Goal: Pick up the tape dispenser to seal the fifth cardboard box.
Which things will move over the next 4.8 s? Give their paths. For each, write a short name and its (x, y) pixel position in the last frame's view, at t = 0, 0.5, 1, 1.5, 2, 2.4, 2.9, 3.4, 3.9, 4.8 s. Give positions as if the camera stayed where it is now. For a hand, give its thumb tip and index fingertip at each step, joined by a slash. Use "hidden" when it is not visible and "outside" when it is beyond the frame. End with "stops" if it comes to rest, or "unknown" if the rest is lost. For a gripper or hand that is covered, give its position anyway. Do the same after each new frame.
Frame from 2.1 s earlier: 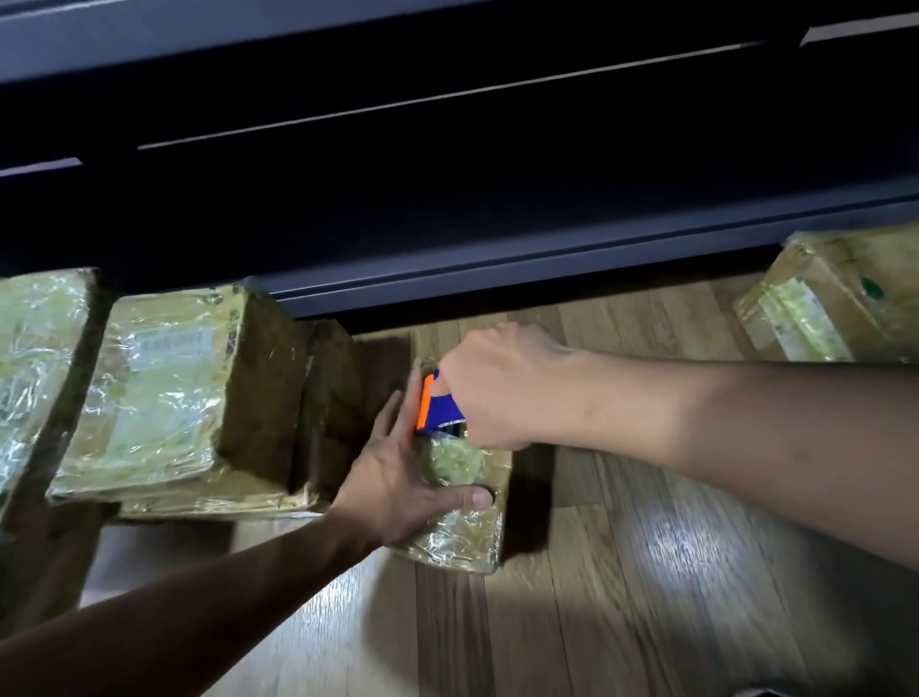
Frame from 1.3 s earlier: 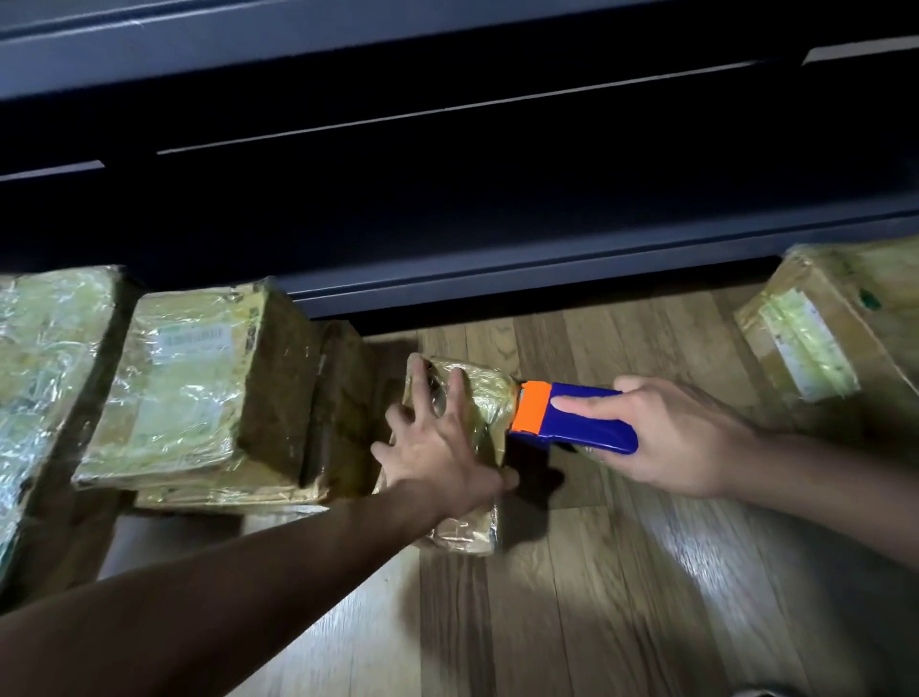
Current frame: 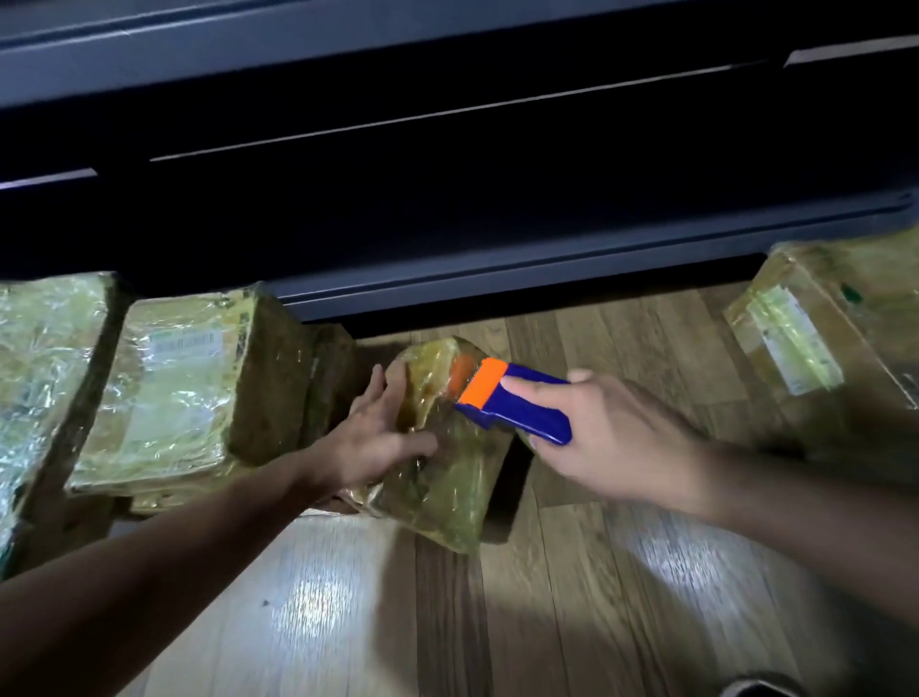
blue and orange tape dispenser: (520, 405) (450, 375) (546, 422) (510, 382) (419, 398) (518, 430) (516, 422) (460, 392) (526, 430) (527, 414)
small tape-wrapped cardboard box: (435, 446) (436, 445) (441, 438) (443, 447) (408, 457) (419, 444) (430, 440) (435, 455) (431, 462) (445, 457)
left hand: (443, 446)/(411, 354) (491, 450)/(397, 350) (490, 454)/(399, 345) (451, 424)/(447, 380) (447, 449)/(397, 344) (453, 446)/(389, 340) (472, 478)/(408, 344) (425, 462)/(402, 369) (427, 467)/(394, 357) (453, 471)/(422, 368)
right hand: (525, 429)/(494, 366) (455, 377)/(427, 344) (558, 447)/(514, 384) (521, 389)/(473, 326) (420, 419)/(396, 370) (529, 454)/(479, 382) (524, 444)/(476, 378) (472, 406)/(422, 344) (520, 454)/(491, 384) (530, 452)/(493, 379)

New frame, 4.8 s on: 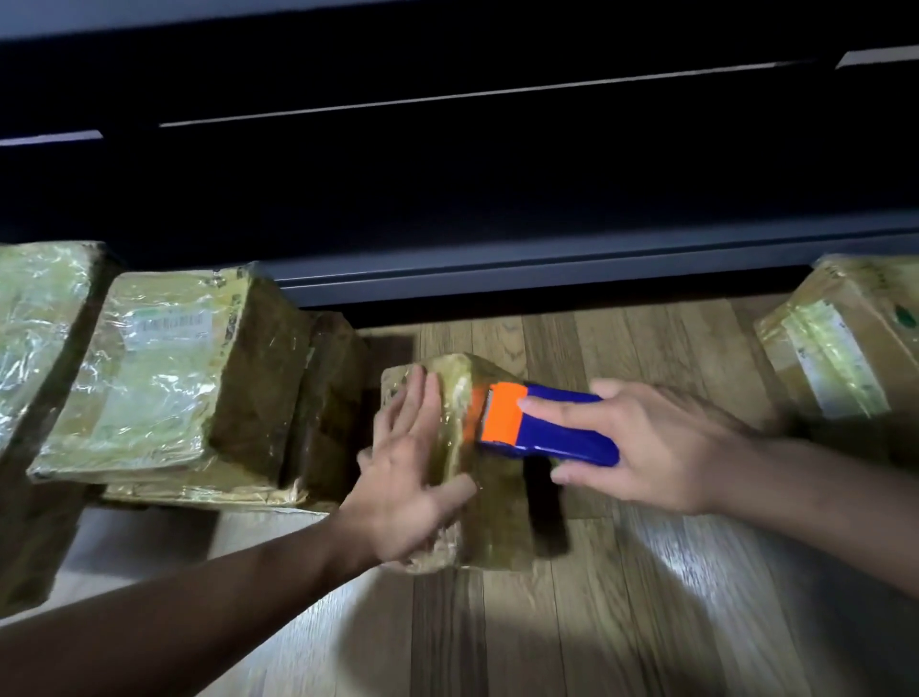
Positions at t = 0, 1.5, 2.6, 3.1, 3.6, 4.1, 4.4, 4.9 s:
blue and orange tape dispenser: (550, 424) (443, 416) (542, 419) (468, 432) (593, 448) (467, 424) (446, 421) (574, 457)
small tape-wrapped cardboard box: (457, 464) (416, 467) (424, 456) (432, 497) (431, 492) (434, 495) (424, 494) (434, 495)
left hand: (465, 481)/(436, 366) (458, 506)/(381, 359) (487, 465)/(437, 347) (458, 513)/(416, 386) (474, 525)/(402, 372) (461, 510)/(415, 365) (473, 512)/(396, 374) (466, 501)/(409, 383)
right hand: (551, 466)/(515, 384) (449, 424)/(395, 373) (547, 429)/(497, 379) (501, 426)/(452, 404) (606, 467)/(537, 391) (489, 433)/(424, 380) (468, 430)/(419, 389) (588, 485)/(534, 408)

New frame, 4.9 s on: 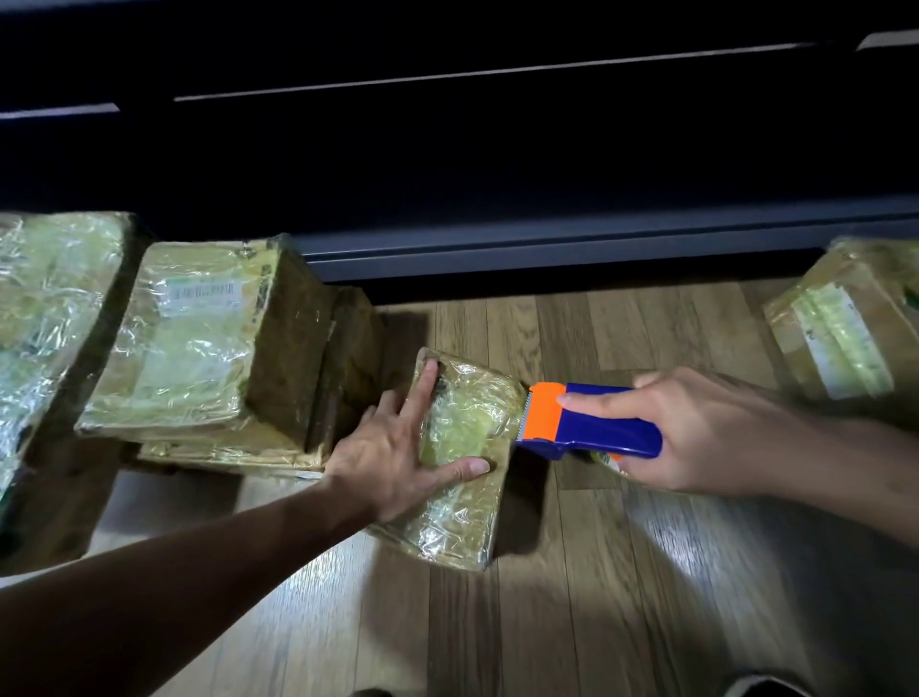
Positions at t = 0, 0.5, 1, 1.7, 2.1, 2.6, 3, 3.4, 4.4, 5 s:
blue and orange tape dispenser: (592, 424) (614, 429) (470, 356) (624, 381) (621, 395) (642, 396) (628, 403) (585, 412) (669, 395) (657, 410)
small tape-wrapped cardboard box: (455, 460) (461, 460) (444, 440) (471, 443) (475, 451) (483, 446) (483, 449) (482, 450) (483, 449) (486, 442)
left hand: (487, 465)/(430, 355) (538, 483)/(470, 353) (460, 417)/(433, 383) (500, 447)/(404, 369) (550, 488)/(519, 346) (537, 452)/(532, 329) (541, 454)/(534, 329) (538, 459)/(532, 331) (535, 453)/(541, 416) (534, 424)/(487, 299)
right hand: (605, 451)/(555, 377) (591, 451)/(554, 382) (459, 366)/(413, 320) (598, 425)/(562, 359) (589, 435)/(556, 364) (598, 454)/(569, 370) (589, 454)/(564, 379) (597, 432)/(604, 411) (640, 407)/(632, 399) (717, 324)/(761, 303)

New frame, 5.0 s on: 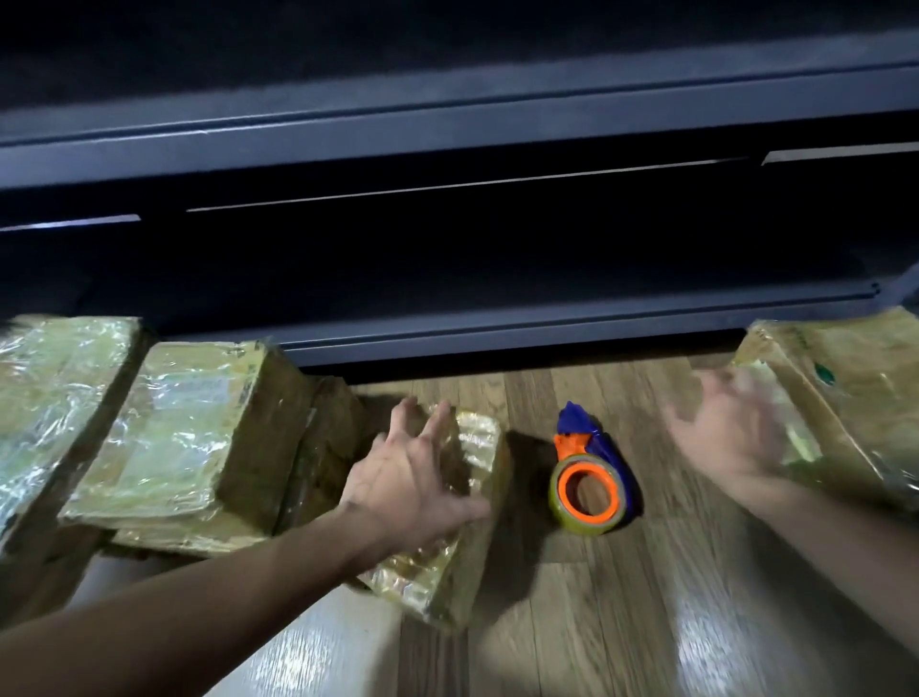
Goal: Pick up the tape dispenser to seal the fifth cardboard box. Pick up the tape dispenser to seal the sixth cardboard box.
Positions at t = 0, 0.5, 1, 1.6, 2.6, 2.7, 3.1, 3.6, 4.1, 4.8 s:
small tape-wrapped cardboard box: (442, 517) (300, 450) (136, 373) stops
brown cardboard box with green logo: (840, 402) (825, 416) (789, 419) (579, 377) (463, 455) (463, 456) (442, 497) (436, 474) (425, 470) (429, 446)
right hand: (657, 399)/(695, 379) (796, 381)/(841, 384) (771, 384)/(810, 418) (628, 283)/(613, 308) (529, 366)/(526, 420) (553, 335)/(513, 405) (510, 429)/(499, 352) (449, 491)/(491, 385) (464, 443)/(480, 391) (533, 479)/(502, 457)

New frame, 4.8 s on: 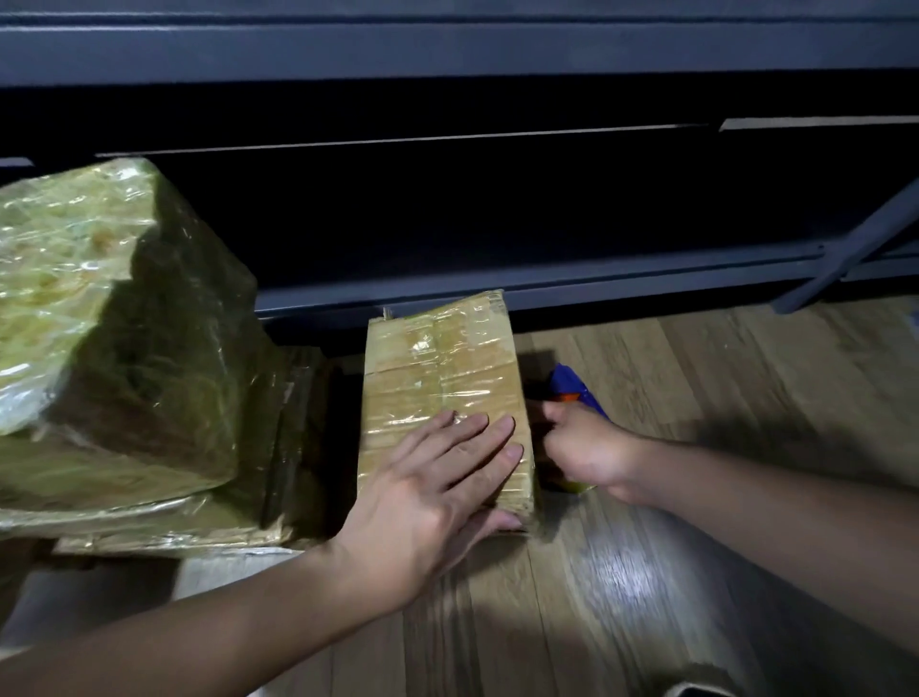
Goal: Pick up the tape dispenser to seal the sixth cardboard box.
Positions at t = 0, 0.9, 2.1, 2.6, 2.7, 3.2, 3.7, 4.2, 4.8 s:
blue and orange tape dispenser: (572, 408) (572, 408) (572, 408) (578, 434) (577, 433) (590, 369) (497, 343) (437, 388) (424, 405)
brown cardboard box with green logo: (445, 414) (472, 421) (466, 413) (476, 410) (477, 410) (467, 410) (472, 435) stops
left hand: (519, 506)/(510, 440) (432, 417)/(435, 412) (423, 425)/(425, 403) (443, 411)/(414, 343) (471, 446)/(449, 375) (460, 496)/(448, 446) (412, 457)/(352, 395) (357, 434)/(360, 408) (371, 461)/(387, 444)
right hand: (536, 442)/(502, 423) (500, 413)/(506, 391) (503, 383)/(511, 362) (580, 446)/(596, 427) (580, 452)/(594, 443) (603, 393)/(595, 377) (510, 323)/(473, 276) (447, 359)/(404, 314) (443, 388)/(388, 349)

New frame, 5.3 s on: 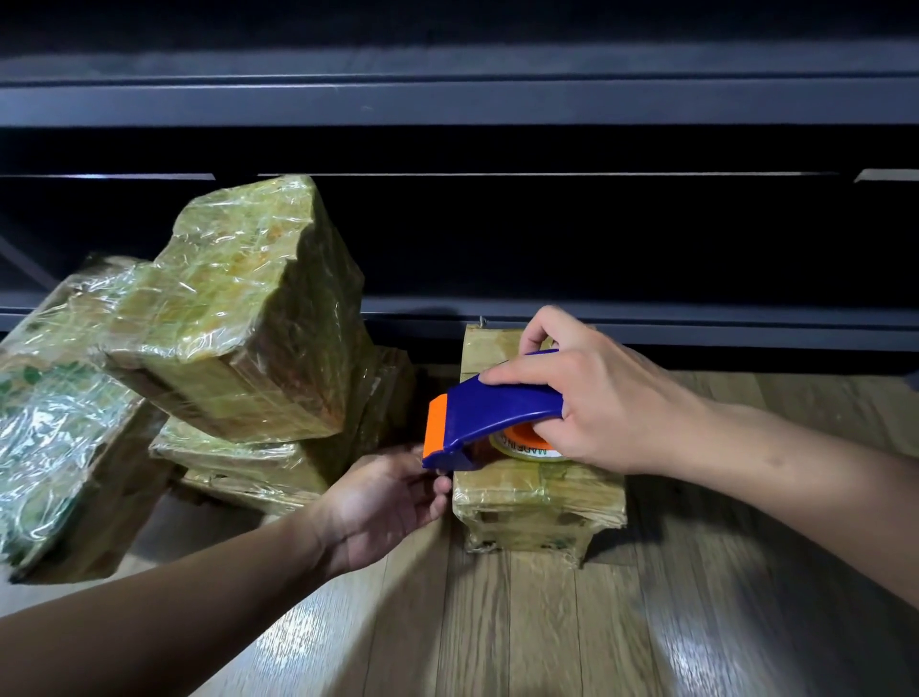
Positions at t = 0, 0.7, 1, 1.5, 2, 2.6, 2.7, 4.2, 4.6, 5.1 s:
blue and orange tape dispenser: (503, 417) (505, 415) (507, 410) (508, 408) (509, 408) (566, 402) (617, 401) (721, 412) (709, 419) (515, 436)
brown cardboard box with green logo: (537, 453) (540, 445) (541, 442) (542, 436) (542, 434) (561, 434) (560, 433) (551, 413) (528, 416) (548, 435)
left hand: (439, 468)/(456, 456) (500, 502)/(487, 434) (508, 485)/(500, 446) (510, 471)/(495, 428) (513, 469)/(492, 433) (520, 456)/(495, 416) (520, 458)/(505, 420) (590, 485)/(500, 356) (616, 484)/(552, 357) (491, 503)/(468, 433)
right hand: (521, 419)/(477, 368) (503, 449)/(474, 382) (503, 444)/(472, 383) (504, 436)/(472, 379) (507, 440)/(472, 378) (573, 436)/(527, 377) (627, 433)/(573, 370) (741, 452)/(683, 394) (719, 454)/(670, 395) (490, 459)/(465, 404)

